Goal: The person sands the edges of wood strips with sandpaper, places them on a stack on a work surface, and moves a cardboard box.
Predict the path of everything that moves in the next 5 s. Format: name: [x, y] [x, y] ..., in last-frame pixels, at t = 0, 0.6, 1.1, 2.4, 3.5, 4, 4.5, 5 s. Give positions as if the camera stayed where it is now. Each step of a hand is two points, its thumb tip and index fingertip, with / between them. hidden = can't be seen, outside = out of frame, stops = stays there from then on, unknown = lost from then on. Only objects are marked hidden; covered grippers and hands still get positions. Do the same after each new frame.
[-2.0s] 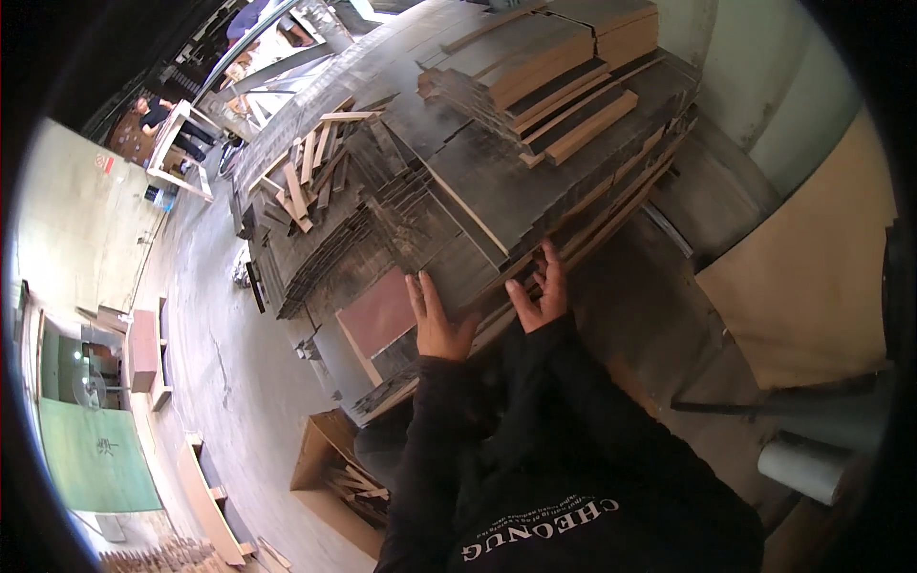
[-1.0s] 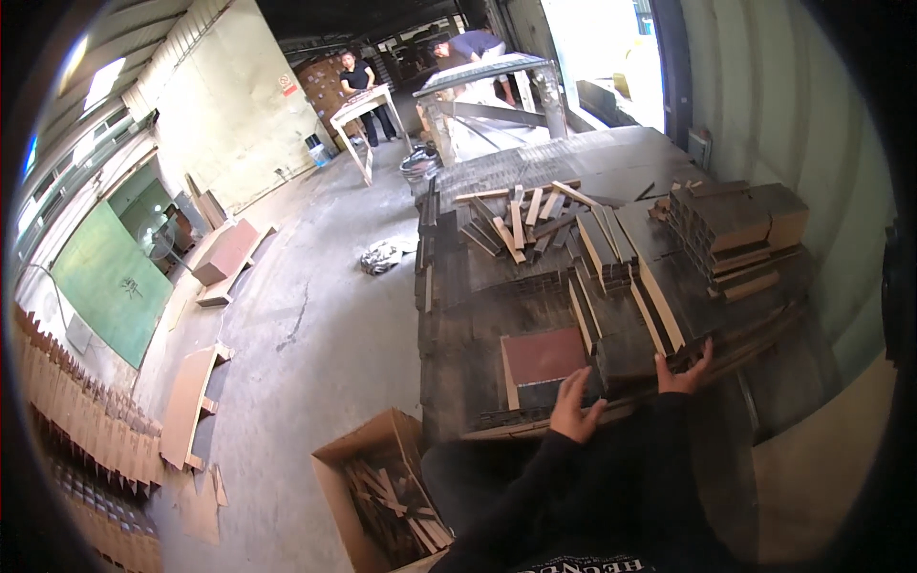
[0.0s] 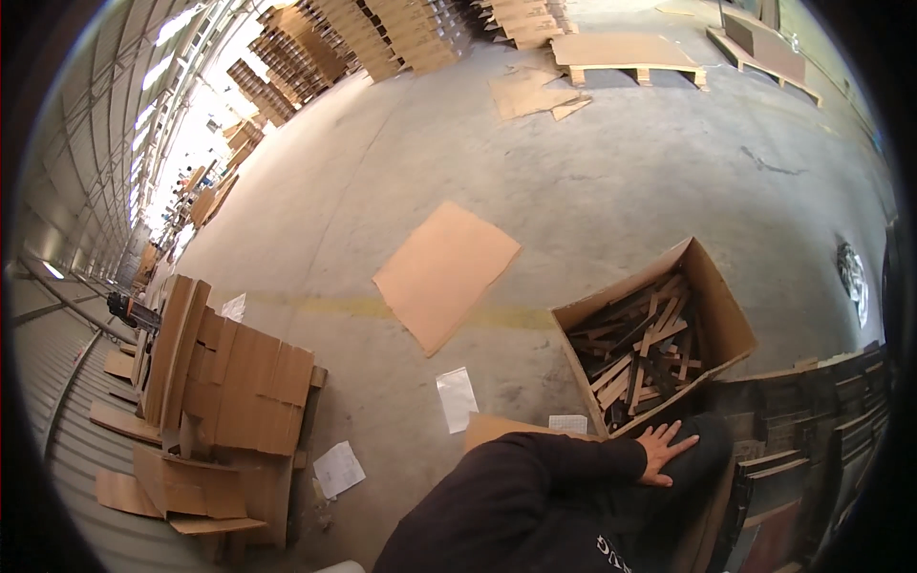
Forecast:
left hand: [664, 481]/[694, 434] [663, 484]/[698, 437] [658, 485]/[697, 439] outside outside outside outside unknown
right hand: [748, 486]/[764, 493] [755, 495]/[770, 499] [752, 537]/[764, 541] outside unknown

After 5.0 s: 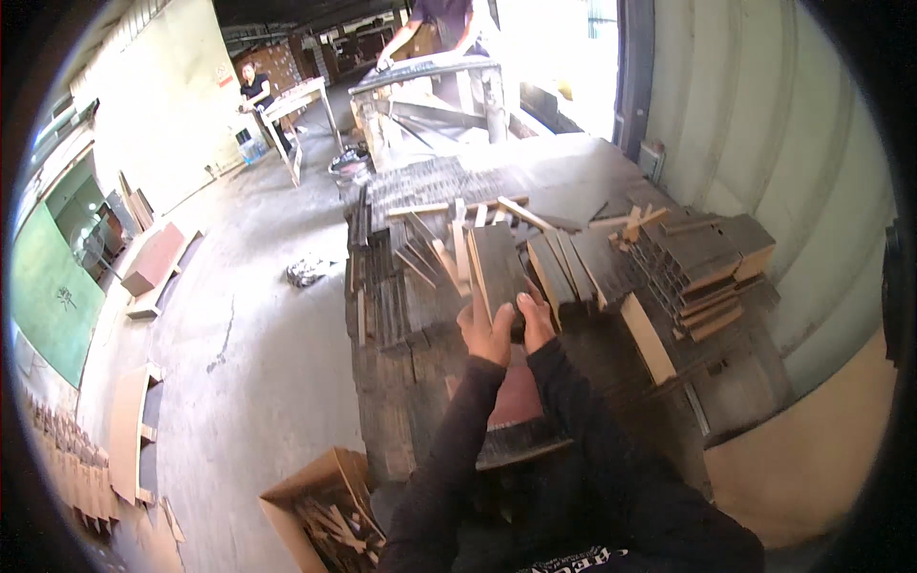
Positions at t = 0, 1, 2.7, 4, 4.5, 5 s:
bundle of dark wood strips: [496, 269] [499, 232] stops
thin wood strip: hidden [446, 220] [442, 408] [441, 417] [461, 443] [457, 431]
left hand: [509, 310]/[480, 284] [442, 247]/[446, 255] [456, 444]/[445, 417] [442, 448]/[435, 432] [468, 446]/[458, 418] [463, 451]/[450, 424]
right hand: [524, 296]/[519, 276] [494, 296]/[508, 264] [476, 426]/[473, 407] [483, 423]/[477, 408] stops

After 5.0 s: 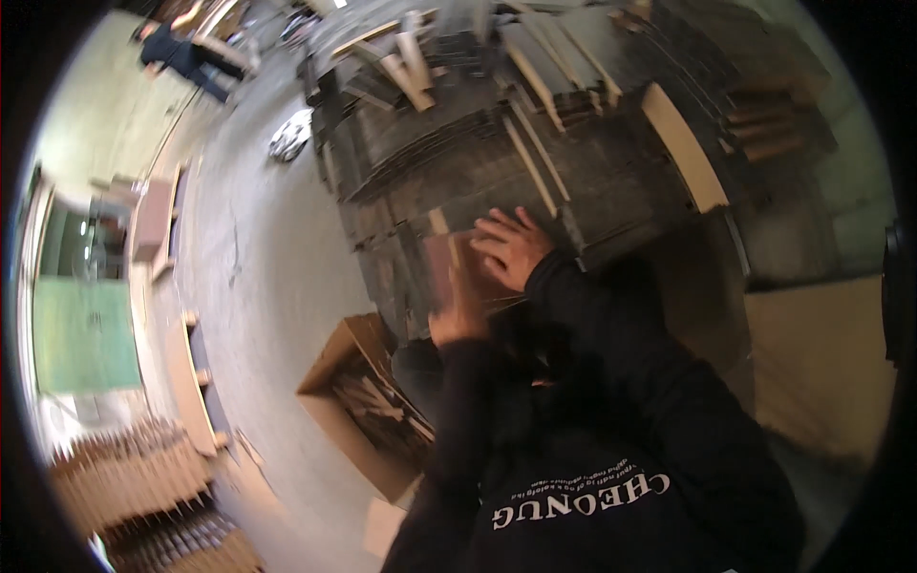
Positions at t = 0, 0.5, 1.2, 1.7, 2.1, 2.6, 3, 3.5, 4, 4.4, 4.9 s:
reddish-brown sandpaper sheet: [461, 268] [470, 260] [498, 213] stops
thin wood strip: [457, 272] [352, 351] hidden hidden hidden hidden hidden hidden hidden hidden hidden
left hand: [468, 295]/[448, 266] [367, 354]/[343, 349] [476, 315]/[454, 287] [463, 313]/[442, 295] [457, 311]/[445, 290] [451, 312]/[437, 288] [456, 324]/[447, 294] [436, 330]/[420, 311] [445, 316]/[429, 298] [428, 326]/[419, 314] [445, 320]/[428, 299]
right hand: [488, 260]/[478, 243] [494, 291]/[478, 236] [518, 220]/[527, 224] stops

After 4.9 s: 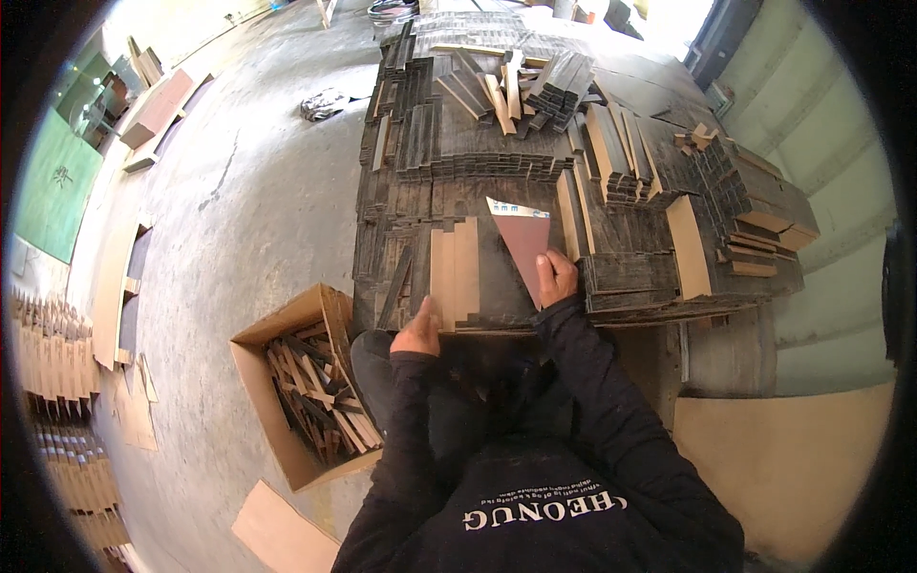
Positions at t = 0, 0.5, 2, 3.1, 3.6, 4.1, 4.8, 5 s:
reddish-brown sandpaper sheet: [523, 242] [525, 240] [525, 241] [576, 363] [556, 431] [518, 441] [511, 438] [510, 431]
tan and dark wood strip: [396, 286] [398, 282] [429, 263] [428, 265] hidden hidden hidden hidden
left hand: [435, 320]/[427, 294] [389, 317]/[380, 301] [442, 330]/[436, 280] [437, 322]/[414, 272] [445, 328]/[425, 280] [473, 313]/[485, 289] [469, 313]/[483, 298] [469, 321]/[486, 306]
right hand: [542, 255]/[545, 264] [543, 255]/[543, 257] [542, 255]/[542, 258] [611, 377]/[603, 359] [566, 388]/[567, 388] [521, 397]/[523, 394] [515, 392]/[518, 388] [513, 386]/[517, 377]

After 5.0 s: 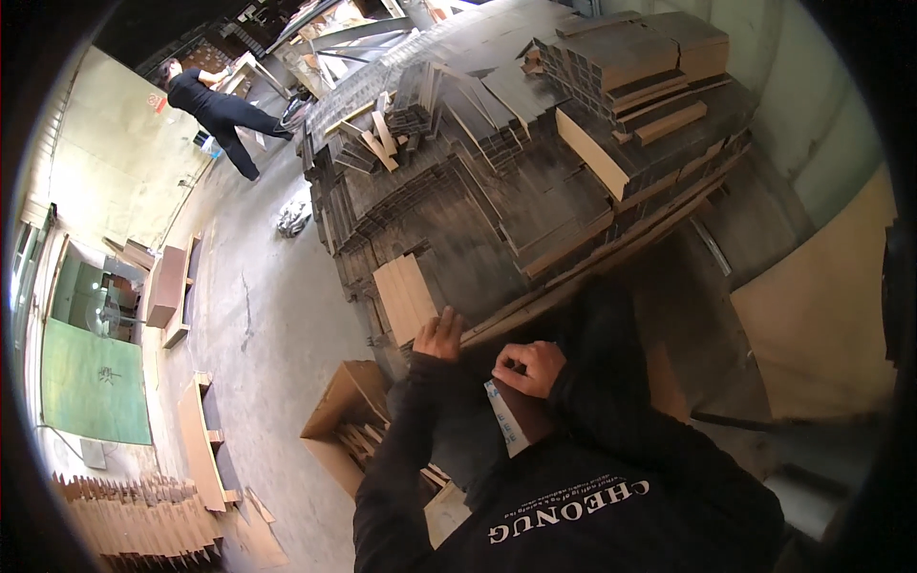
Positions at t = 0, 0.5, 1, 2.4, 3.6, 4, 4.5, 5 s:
reddish-brown sandpaper sheet: [517, 414] [496, 418] [531, 417] [555, 415] [555, 416] [558, 407] [573, 412] [550, 418]
tan wood strip: hidden [437, 355] [512, 329] [544, 323] [544, 324] [545, 312] [570, 313] [525, 325]
tan and dark wood strip: hidden hidden hidden hidden [446, 271] [446, 292] [439, 278] [439, 278]
left hand: [452, 334]/[457, 314] [417, 325]/[426, 295] [473, 322]/[455, 292] [422, 247]/[414, 228] [453, 297]/[452, 283] [431, 258]/[430, 256] [443, 251]/[429, 232] [481, 299]/[460, 276]
right hand: [498, 372]/[503, 362] [465, 373]/[460, 362] [512, 369]/[513, 364] [538, 368]/[537, 362] [537, 369]/[535, 368] [536, 361]/[534, 357] [559, 360]/[556, 357] [527, 369]/[525, 372]

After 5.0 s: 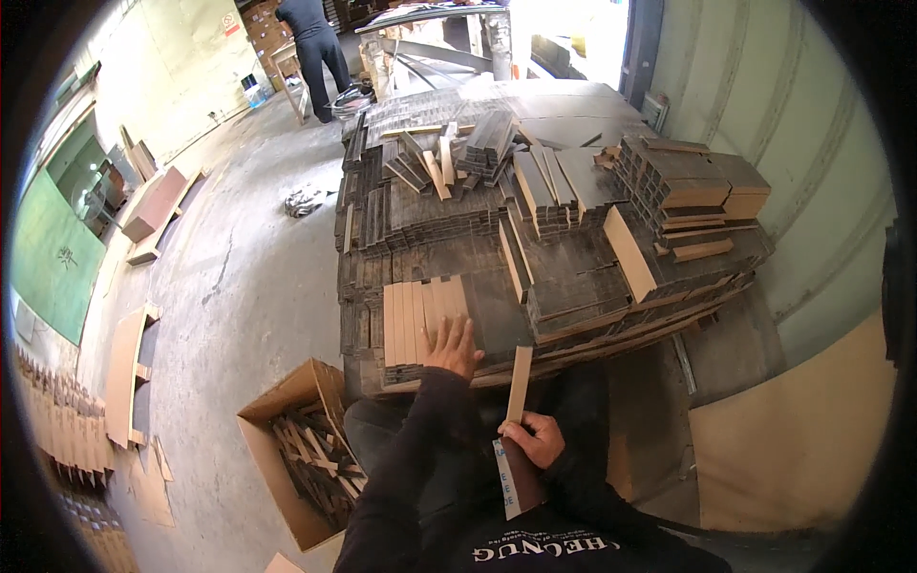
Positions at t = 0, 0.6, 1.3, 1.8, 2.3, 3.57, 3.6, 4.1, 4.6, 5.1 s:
reddish-brown sandpaper sheet: [517, 476] [508, 446] [490, 417] [589, 462] [475, 361] [423, 338] [424, 336] [433, 337] [442, 338] [449, 337]
tan wood strip: [519, 385] [487, 364] [473, 336] [472, 317] hidden hidden hidden hidden hidden hidden
thin dark wood strip: hidden hidden hidden hidden hidden hidden hidden [559, 171] [418, 311] [418, 343]
left hand: [477, 350]/[466, 322] [486, 375]/[488, 382] [455, 397]/[453, 398] [479, 366]/[481, 355] [394, 345]/[382, 332] [477, 331]/[468, 300] [504, 318]/[502, 286] [548, 209]/[546, 188] [412, 337]/[405, 315] [426, 381]/[417, 355]
right hand: [509, 426]/[504, 428] [497, 401]/[498, 410] [479, 371]/[484, 386] [590, 405]/[563, 401] [462, 289]/[457, 284] [455, 346]/[449, 316] [451, 346]/[444, 317] [453, 348]/[448, 319] [452, 337]/[449, 309] [458, 322]/[458, 318]

